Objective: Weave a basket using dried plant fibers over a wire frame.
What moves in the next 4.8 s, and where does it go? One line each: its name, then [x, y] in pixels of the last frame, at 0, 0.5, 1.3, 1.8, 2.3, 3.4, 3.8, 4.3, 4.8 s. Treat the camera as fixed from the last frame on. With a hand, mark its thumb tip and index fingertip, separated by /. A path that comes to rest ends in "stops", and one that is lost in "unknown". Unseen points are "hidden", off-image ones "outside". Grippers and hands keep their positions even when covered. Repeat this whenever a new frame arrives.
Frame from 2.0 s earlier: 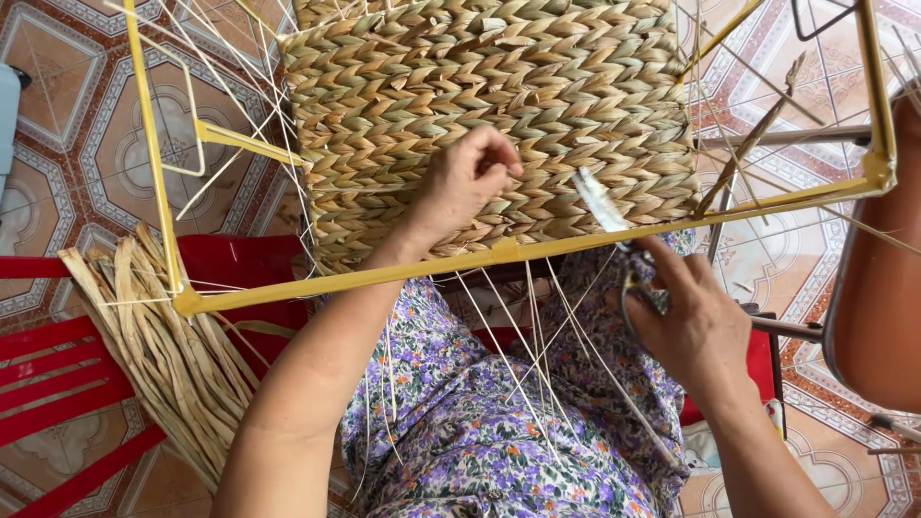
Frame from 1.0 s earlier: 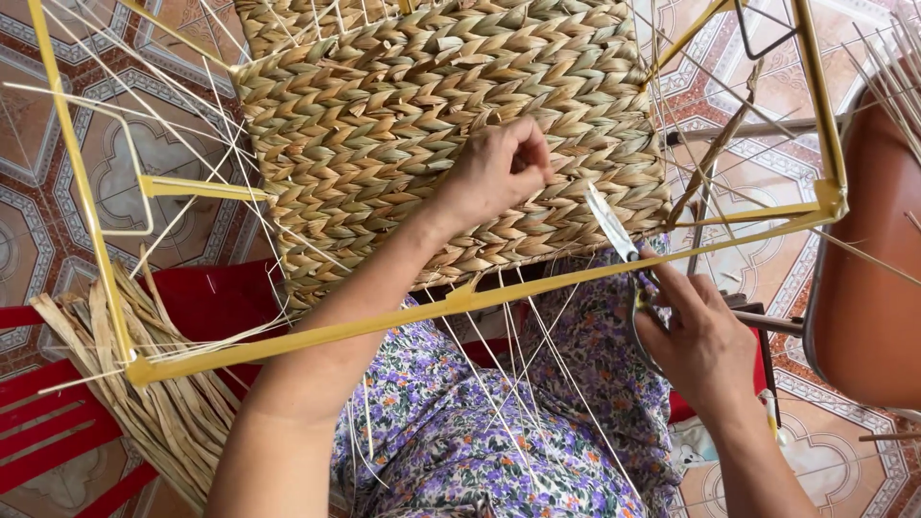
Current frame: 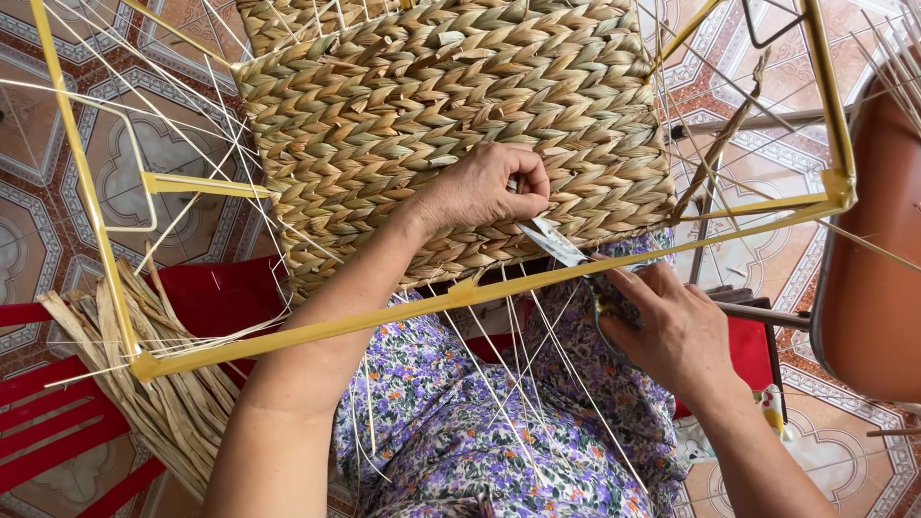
metal scissors: [590, 269] [588, 271] [664, 228] [658, 237] [615, 263] [553, 180] [542, 171] [581, 214] [542, 221]
left hand: [542, 207]/[535, 200] [554, 179]/[543, 180] [628, 150]/[617, 144] [623, 119]/[611, 124] [465, 108]/[464, 102] [493, 114]/[484, 116] [494, 116]/[484, 118] [477, 152]/[471, 145] [486, 171]/[479, 173]
right hand: [605, 323]/[607, 265] [607, 322]/[611, 268] [652, 287]/[682, 228] [656, 295]/[672, 241] [624, 320]/[637, 255] [568, 243]/[571, 175] [556, 232]/[557, 167] [603, 270]/[598, 206] [569, 278]/[557, 212]

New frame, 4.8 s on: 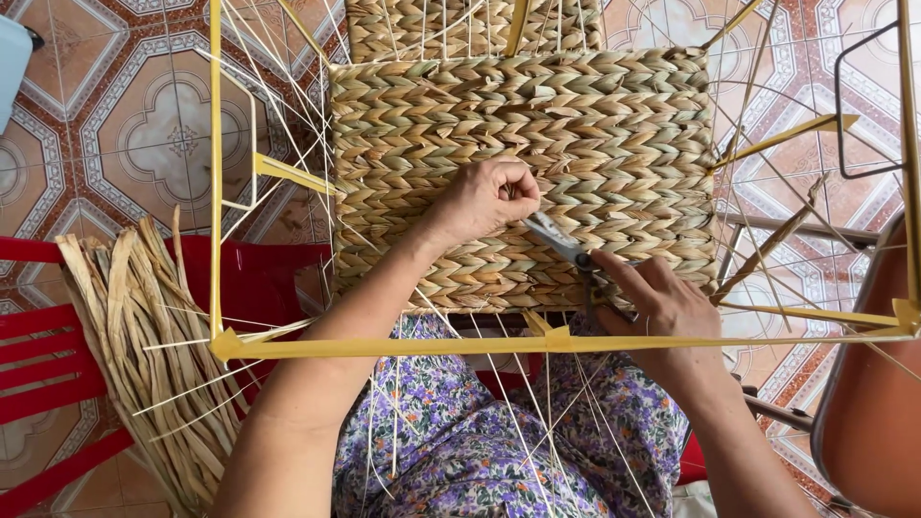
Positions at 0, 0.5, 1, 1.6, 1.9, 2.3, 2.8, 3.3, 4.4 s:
metal scissors: [581, 259] [573, 257] [591, 251] [589, 257] [662, 276] [662, 283] [652, 273] [639, 179] [614, 140]
left hand: [536, 204]/[529, 204] [536, 199]/[529, 198] [509, 201]/[502, 190] [521, 168]/[515, 165] [582, 202]/[584, 195] [618, 207]/[609, 197] [589, 155]/[580, 157] [579, 81]/[572, 78] [605, 65]/[597, 66]
right hand: [596, 317]/[598, 254] [590, 311]/[585, 249] [601, 307]/[606, 246] [603, 314]/[603, 255] [656, 333]/[678, 281] [659, 337]/[679, 284] [653, 320]/[666, 270] [618, 235]/[655, 184] [602, 193]/[635, 141]

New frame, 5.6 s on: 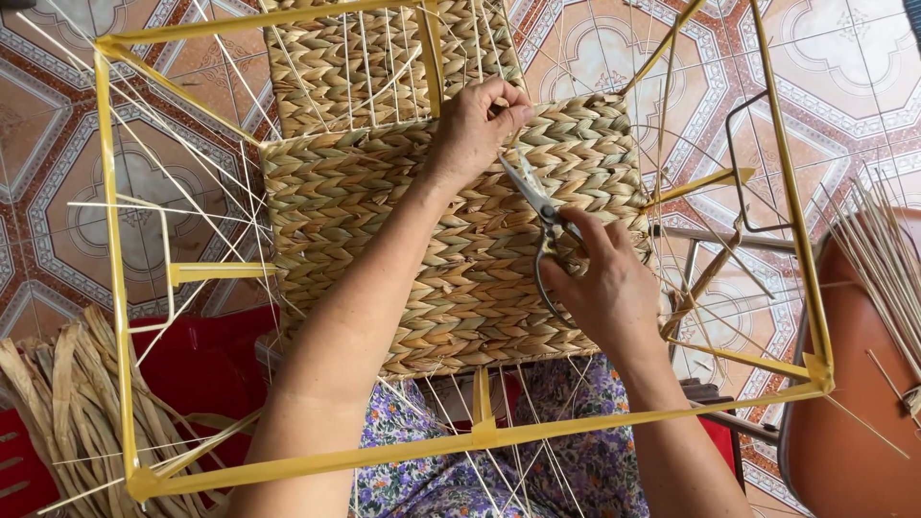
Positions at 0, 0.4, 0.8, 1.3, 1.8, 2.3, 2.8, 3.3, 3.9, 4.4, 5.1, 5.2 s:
metal scissors: [548, 211] [605, 207] [600, 208] [602, 196] [601, 221] [606, 170] [602, 162] [618, 180] [609, 164] [603, 155] [558, 237] [547, 236]
left hand: [530, 111]/[525, 112] [550, 105]/[547, 103] [582, 121]/[572, 120] [588, 119]/[575, 116] [511, 100]/[506, 110] [550, 103]/[563, 100] [570, 102]/[589, 96] [582, 105]/[589, 95] [599, 89]/[593, 94] [594, 94]/[591, 99] [475, 161]/[470, 148] [480, 177]/[477, 161]
right hand: [545, 267]/[567, 212] [580, 259]/[619, 212] [580, 261]/[621, 211] [587, 245]/[620, 202] [593, 273]/[621, 225] [593, 216]/[622, 175] [587, 202]/[614, 164] [588, 230]/[632, 185] [579, 214]/[627, 168] [585, 202]/[623, 159] [558, 288]/[573, 235] [550, 286]/[566, 230]

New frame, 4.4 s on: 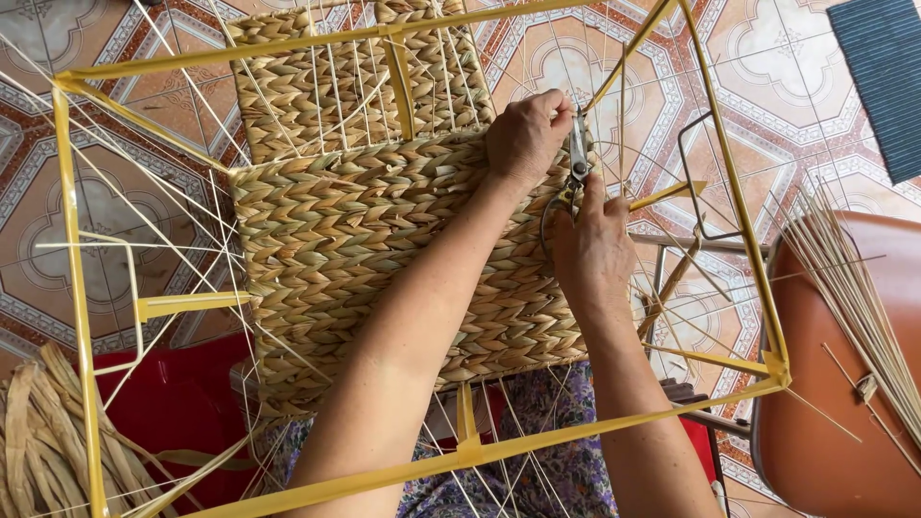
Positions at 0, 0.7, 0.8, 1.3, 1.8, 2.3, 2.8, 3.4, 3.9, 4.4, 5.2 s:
metal scissors: [580, 170] [536, 255] [525, 253] [514, 246] [514, 252] [497, 238] [511, 250] [495, 268] [478, 267] [457, 262] [616, 293]
left hand: [570, 108]/[566, 112] [451, 176]/[446, 164] [458, 192]/[454, 176] [467, 182]/[457, 182] [419, 186]/[415, 184] [445, 186]/[435, 190] [401, 178]/[397, 185] [422, 225]/[414, 219] [407, 219]/[403, 216] [391, 206]/[392, 207] outside
right hand: [562, 217]/[599, 174] [537, 306]/[552, 252] [530, 303]/[544, 247] [522, 296]/[532, 243] [526, 306]/[535, 248] [512, 290]/[515, 228] [522, 300]/[521, 248] [511, 319]/[508, 261] [495, 318]/[493, 259] [477, 307]/[471, 253] [605, 343]/[625, 299]

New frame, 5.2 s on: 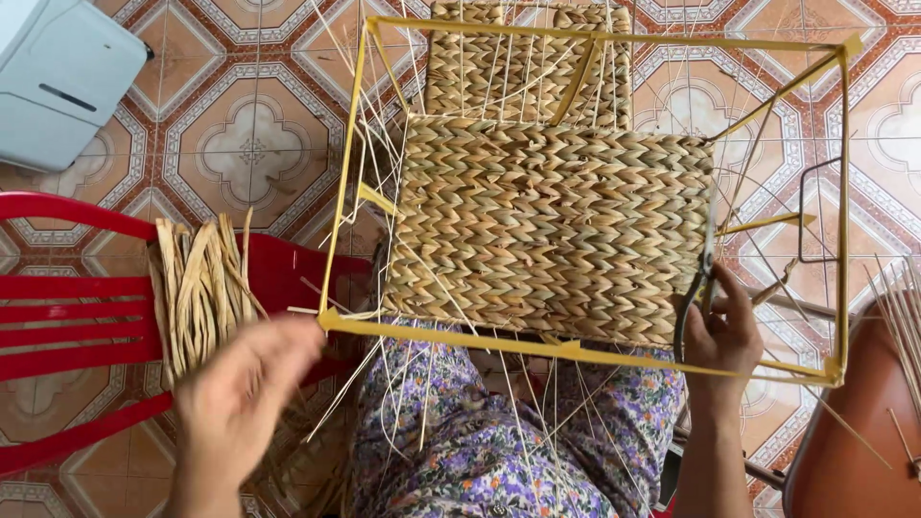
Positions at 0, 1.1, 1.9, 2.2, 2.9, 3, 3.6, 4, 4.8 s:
metal scissors: [707, 263] [546, 268] [493, 292] [505, 243] [489, 231] [489, 240] [466, 285] [466, 295] [472, 295]
yellow wire basket frame with woven base: [551, 233] [519, 261] [549, 257] [550, 250] [560, 236] [560, 235] [557, 237] [544, 237] [549, 236]
left hand: [318, 367]/[320, 330] [336, 338]/[265, 247] [466, 220]/[464, 207] [462, 196]/[453, 186] [456, 167]/[452, 152] [455, 167]/[452, 154] [412, 247]/[411, 223] [249, 136]/[260, 140] [403, 263]/[394, 260]
right hand: [682, 305]/[713, 270] [558, 305]/[559, 262] [517, 335]/[506, 282] [517, 286]/[518, 238] [507, 274]/[499, 225] [511, 284]/[500, 235] [495, 326]/[474, 275] [494, 333]/[471, 285] [499, 337]/[478, 287]

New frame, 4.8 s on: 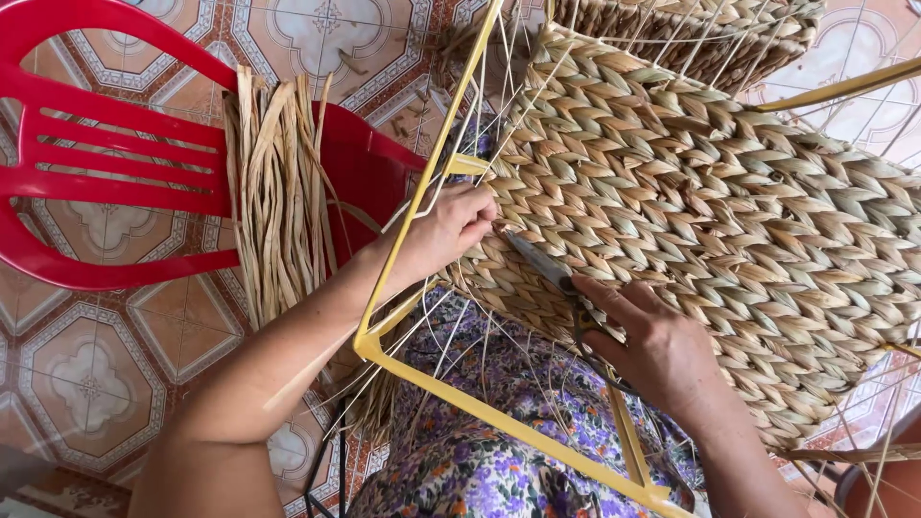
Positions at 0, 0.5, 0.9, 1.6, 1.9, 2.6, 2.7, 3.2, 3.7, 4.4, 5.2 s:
metal scissors: [567, 283] [562, 283] [558, 278] [581, 300] [647, 299] [612, 222] [611, 226] [618, 226] [614, 222] [704, 259] [687, 252]
yellow wire basket frame with woven base: [688, 237] [689, 237] [690, 234] [719, 247] [712, 251] [721, 245] [720, 249] [718, 252] [716, 255] stops
left hand: [491, 225]/[482, 219] [495, 222]/[490, 219] [495, 221]/[490, 220] [539, 211]/[551, 196] [531, 174]/[555, 143] [533, 161]/[554, 127] [535, 164]/[554, 134] [545, 152]/[554, 121] [545, 154]/[553, 129] [640, 165]/[638, 159] [651, 166]/[644, 166]
right hand: [587, 340]/[577, 277] [583, 338]/[572, 275] [574, 333]/[569, 270] [600, 355]/[591, 291] [657, 359]/[658, 298] [618, 281]/[627, 218] [618, 282]/[627, 219] [621, 283]/[631, 222] [613, 275]/[626, 214] [698, 319]/[719, 260] [674, 308]/[702, 255]

